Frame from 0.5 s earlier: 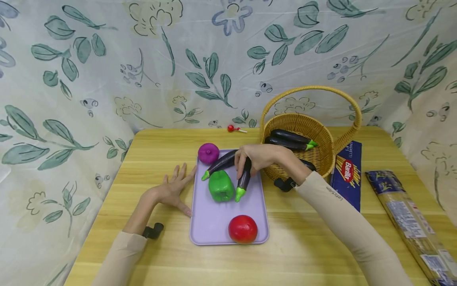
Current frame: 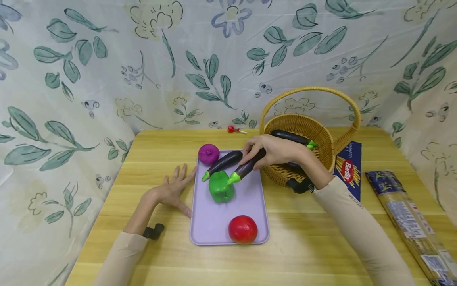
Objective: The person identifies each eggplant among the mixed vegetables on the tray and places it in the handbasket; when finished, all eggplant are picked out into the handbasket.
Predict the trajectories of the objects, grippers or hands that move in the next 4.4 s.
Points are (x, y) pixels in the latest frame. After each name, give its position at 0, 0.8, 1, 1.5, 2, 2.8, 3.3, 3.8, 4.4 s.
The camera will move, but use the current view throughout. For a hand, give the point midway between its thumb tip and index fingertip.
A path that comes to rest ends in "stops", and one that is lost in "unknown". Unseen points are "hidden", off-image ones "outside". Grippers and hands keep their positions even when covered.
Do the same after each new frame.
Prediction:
dark purple eggplant with green stem: (246, 166) (275, 150) (287, 145) (293, 145) (290, 151) (290, 153) (291, 154) stops
right hand: (251, 169) (280, 150) (290, 144) (294, 144) (289, 150) (290, 152) (292, 153) (294, 155) (294, 156)

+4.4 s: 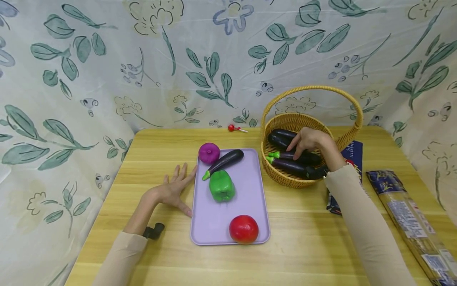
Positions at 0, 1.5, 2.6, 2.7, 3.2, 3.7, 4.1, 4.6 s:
right hand: (295, 156) (241, 149) (230, 161) (230, 162) (230, 162) (229, 161) (229, 162) (234, 156)

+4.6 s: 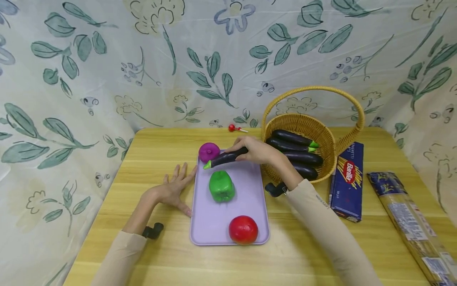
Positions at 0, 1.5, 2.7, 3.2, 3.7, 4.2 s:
dark purple eggplant with green stem: (226, 157) (302, 145) (291, 148) (292, 150) (292, 151) hidden
right hand: (234, 156) (310, 142) (298, 147) stops

